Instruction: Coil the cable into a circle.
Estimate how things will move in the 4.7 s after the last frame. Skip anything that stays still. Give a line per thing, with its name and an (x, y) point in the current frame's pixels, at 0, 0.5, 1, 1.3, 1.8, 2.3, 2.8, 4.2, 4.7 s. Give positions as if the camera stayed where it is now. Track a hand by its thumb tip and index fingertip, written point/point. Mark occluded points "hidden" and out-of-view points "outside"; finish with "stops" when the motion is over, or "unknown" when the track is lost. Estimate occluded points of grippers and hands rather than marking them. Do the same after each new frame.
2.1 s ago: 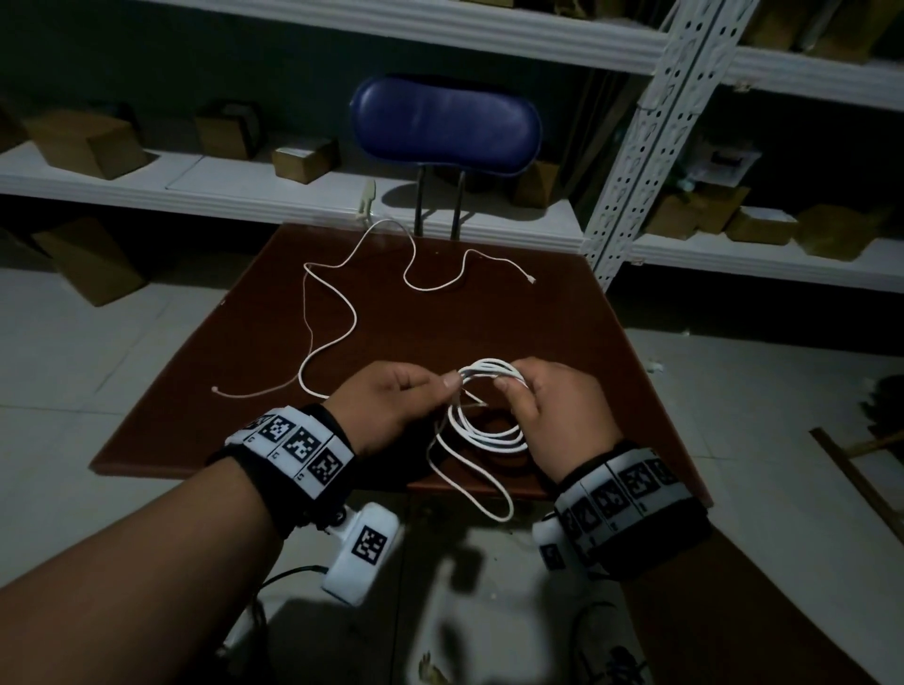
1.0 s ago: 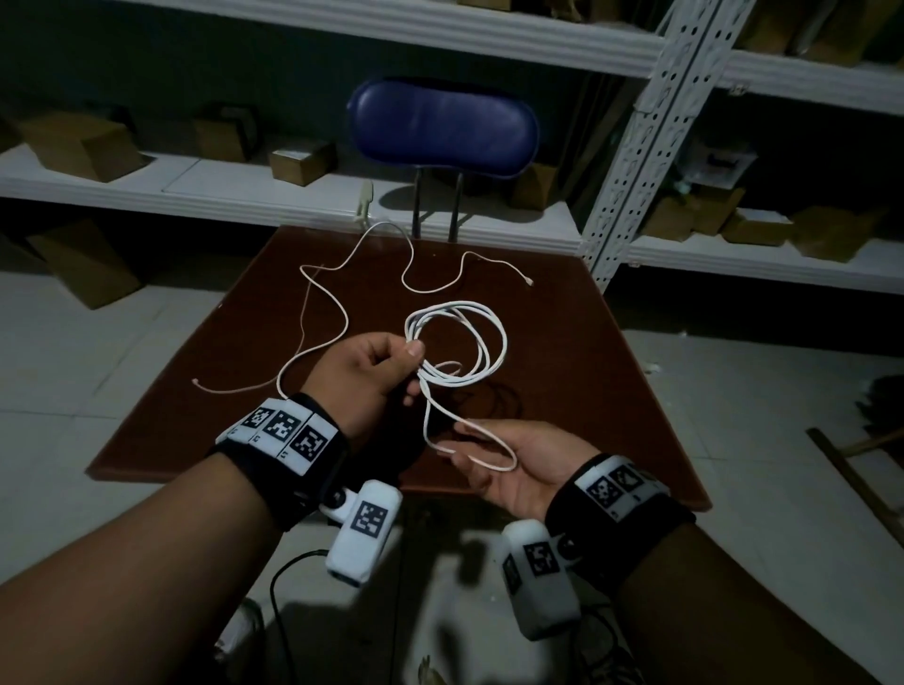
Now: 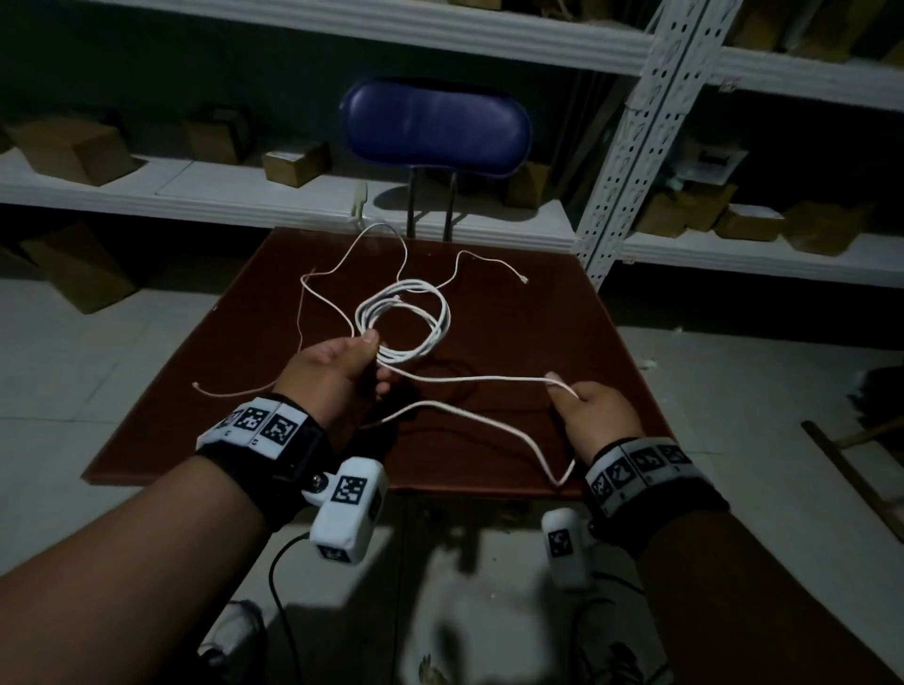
white cable: (404, 328) (407, 336) (427, 344) (408, 338) (352, 323) (386, 332) (419, 378) (398, 318) (422, 371)
left hand: (377, 333)/(379, 355) (376, 333)/(380, 364) (395, 338)/(395, 367) (378, 332)/(381, 364) (332, 333)/(343, 355) (366, 344)/(375, 367) (394, 387)/(405, 411) (387, 339)/(399, 347) (388, 360)/(380, 389)
right hand: (547, 373)/(558, 416) (513, 392)/(542, 374) (567, 321)/(506, 334) (597, 307)/(536, 330) (558, 380)/(546, 376) (539, 420)/(525, 413) (576, 402)/(531, 385) (428, 405)/(416, 442) (512, 361)/(506, 368)

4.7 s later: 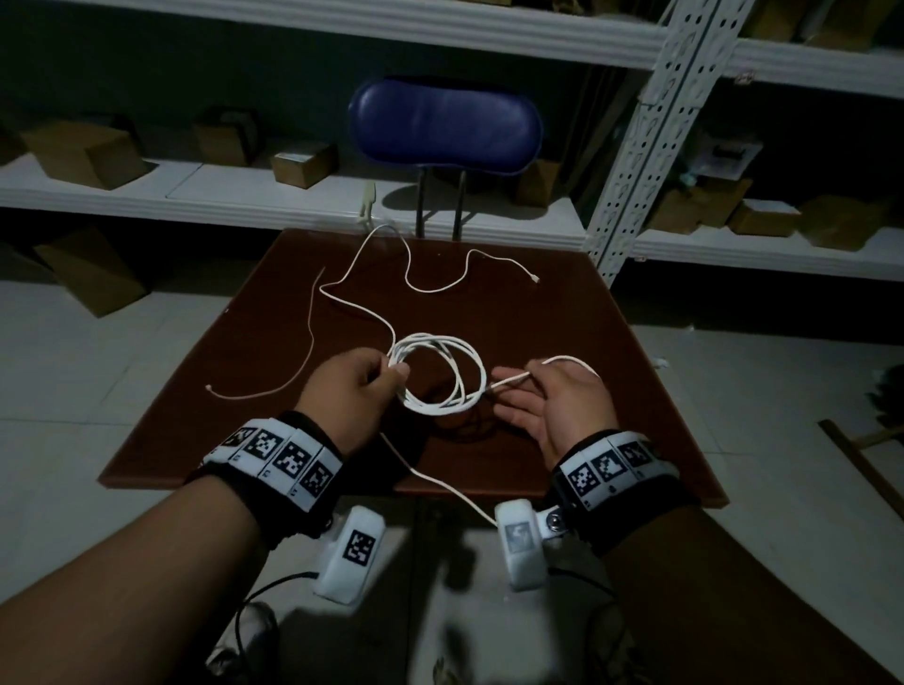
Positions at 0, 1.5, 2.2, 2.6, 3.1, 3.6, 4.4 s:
white cable: (436, 373) (476, 479) (467, 479) (481, 460) (501, 407) (498, 391) (481, 400)
left hand: (403, 362)/(395, 392) (488, 431)/(497, 407) (451, 386)/(447, 368) (435, 402)/(452, 399) (451, 380)/(451, 410) (480, 384)/(481, 411) (458, 398)/(457, 409)
right hand: (528, 362)/(521, 369) (481, 449)/(480, 461) (449, 441)/(467, 472) (472, 419)/(486, 451) (512, 367)/(510, 404) (517, 353)/(508, 388) (507, 359)/(494, 393)

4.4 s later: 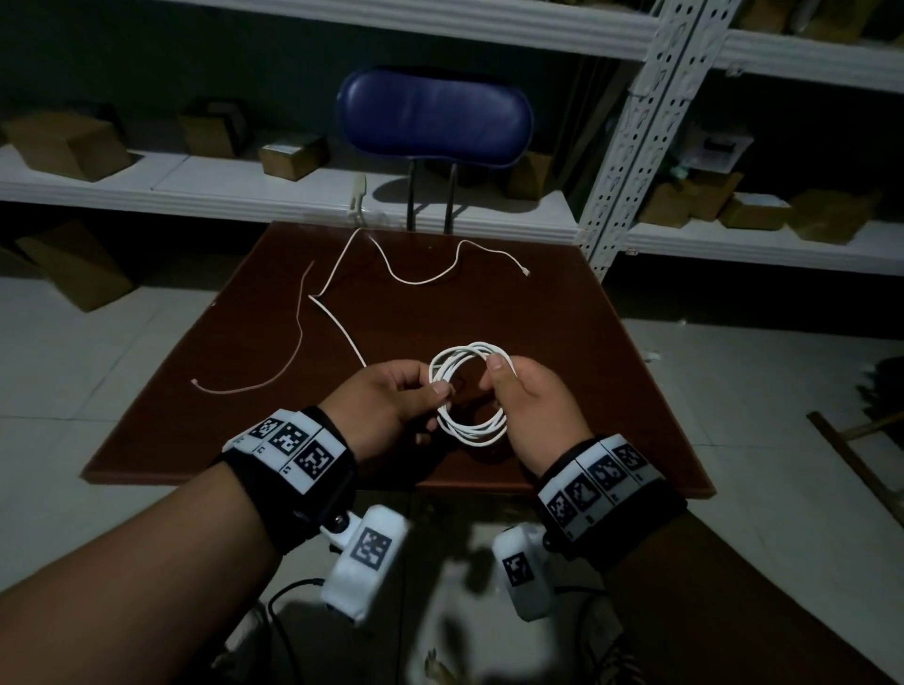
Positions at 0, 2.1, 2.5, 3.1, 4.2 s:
white cable: (469, 393) (267, 254) (276, 220) (249, 259) (409, 377)
left hand: (445, 390)/(444, 402) (265, 245)/(319, 273) unknown
right hand: (494, 351)/(482, 385) (383, 389)/(368, 375) (328, 404)/(321, 371) (443, 348)/(439, 348) (499, 359)/(517, 356)

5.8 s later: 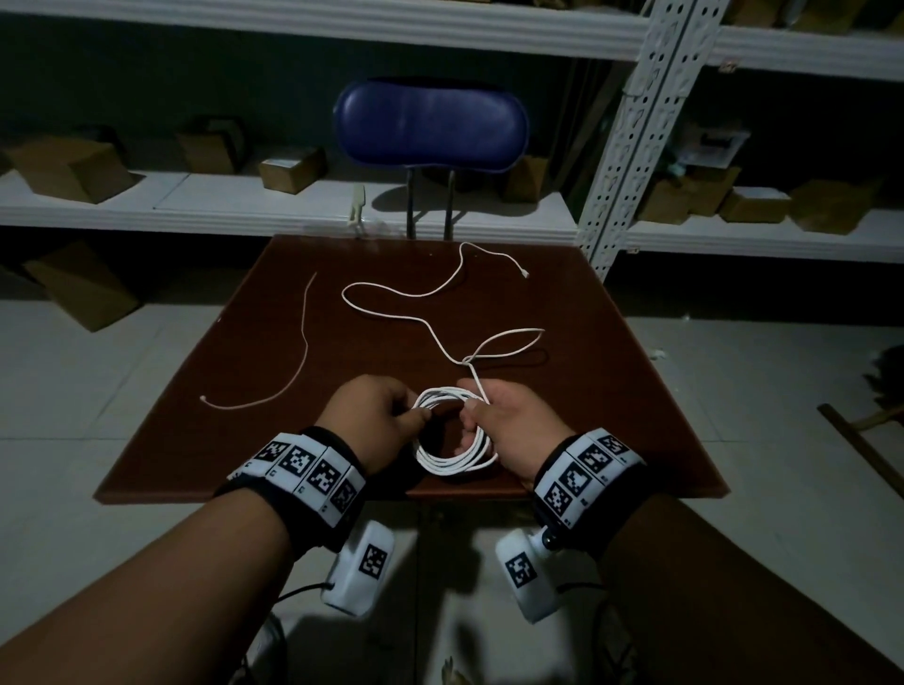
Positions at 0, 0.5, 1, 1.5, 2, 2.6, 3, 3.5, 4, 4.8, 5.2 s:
white cable: (453, 425) (459, 454) (479, 446) (481, 408) (477, 405) (469, 409) (467, 395) (456, 365) (441, 329) (387, 332) (428, 341)
left hand: (427, 409)/(421, 419) (406, 397)/(442, 362) (441, 406)/(441, 410) (437, 376)/(441, 416) (460, 392)/(454, 420) (450, 395)/(442, 420) (446, 388)/(444, 415) (422, 360)/(430, 381) (413, 338)/(425, 355) (358, 334)/(368, 355) (399, 351)/(408, 364)
right hand: (467, 404)/(450, 405) (468, 414)/(446, 413) (488, 410)/(463, 406) (504, 368)/(489, 360) (499, 361)/(481, 354) (487, 365)/(473, 354) (494, 362)/(473, 357) (547, 336)/(512, 366) (445, 405)/(440, 421) (587, 353)/(611, 361) (473, 383)/(432, 424)

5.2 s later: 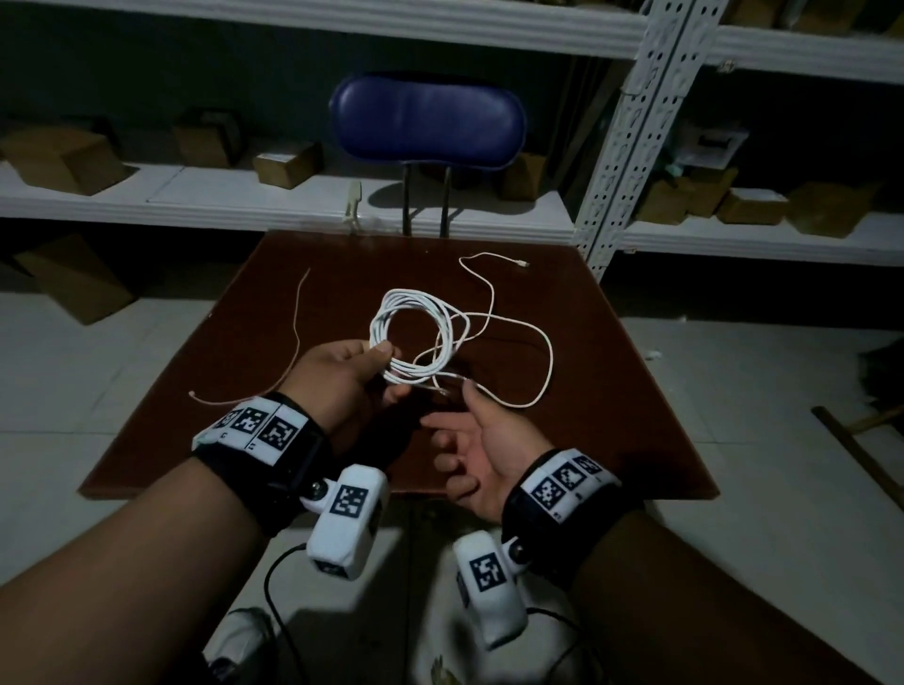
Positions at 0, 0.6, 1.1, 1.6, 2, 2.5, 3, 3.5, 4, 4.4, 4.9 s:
white cable: (418, 339) (440, 387) (440, 403) (450, 416) (452, 430) (458, 440) (476, 435) (474, 409) (470, 403) (468, 408) (464, 414)
left hand: (389, 349)/(397, 362) (409, 389)/(410, 411) (417, 399)/(409, 423) (433, 418)/(416, 444) (420, 332)/(407, 383) (425, 352)/(416, 343) (396, 352)/(376, 373) (441, 405)/(442, 415) (435, 398)/(456, 405) (454, 390)/(438, 431) (448, 404)/(441, 435)
right hand: (463, 382)/(422, 422) (471, 389)/(457, 372) (455, 383)/(450, 386) (476, 389)/(483, 381) (467, 398)/(479, 391) (472, 413)/(476, 396) (482, 402)/(495, 391) (502, 370)/(509, 366) (495, 369)/(500, 366) (487, 371)/(490, 368) (481, 380)/(485, 375)

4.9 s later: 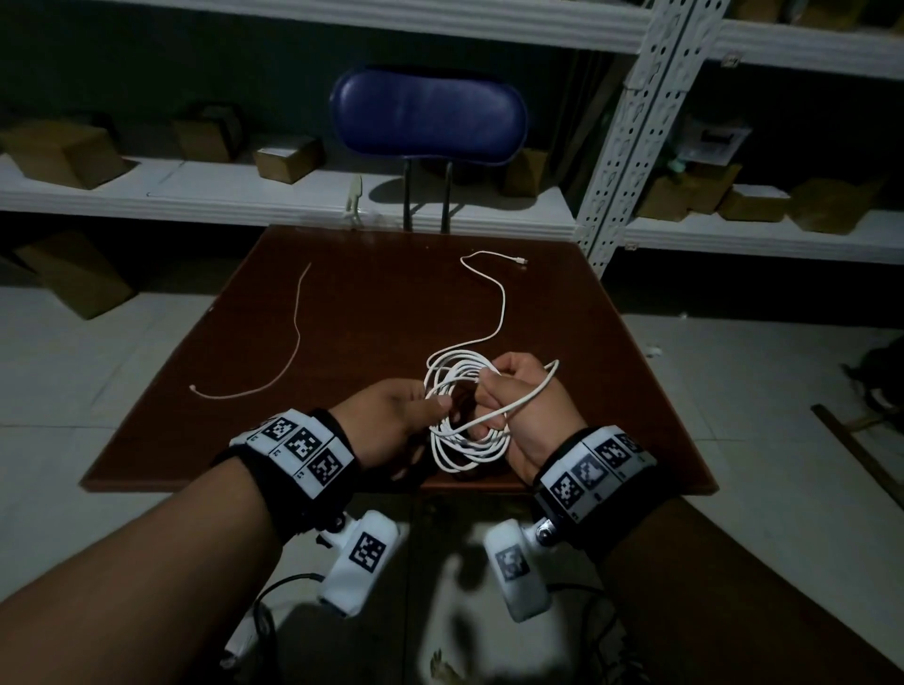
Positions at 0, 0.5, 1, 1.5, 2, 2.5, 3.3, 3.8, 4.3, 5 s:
white cable: (465, 408) (453, 379) (407, 349) (448, 403) (460, 433) (459, 438) (457, 428) (461, 420) (461, 421) (458, 408)
left hand: (448, 398)/(442, 429) (428, 366)/(428, 392) (383, 343)/(380, 372) (421, 387)/(415, 411) (435, 412)/(428, 430) (444, 419)/(425, 428) (444, 425)/(436, 410) (445, 373)/(447, 426) (451, 390)/(436, 418) (437, 382)/(434, 406)
right hand: (481, 375)/(485, 370) (502, 364)/(483, 354) (567, 322)/(528, 327) (546, 333)/(521, 332) (484, 362)/(462, 370) (458, 393)/(456, 421) (458, 386)/(455, 412) (469, 372)/(461, 393) (470, 369)/(463, 388) (480, 347)/(461, 373)

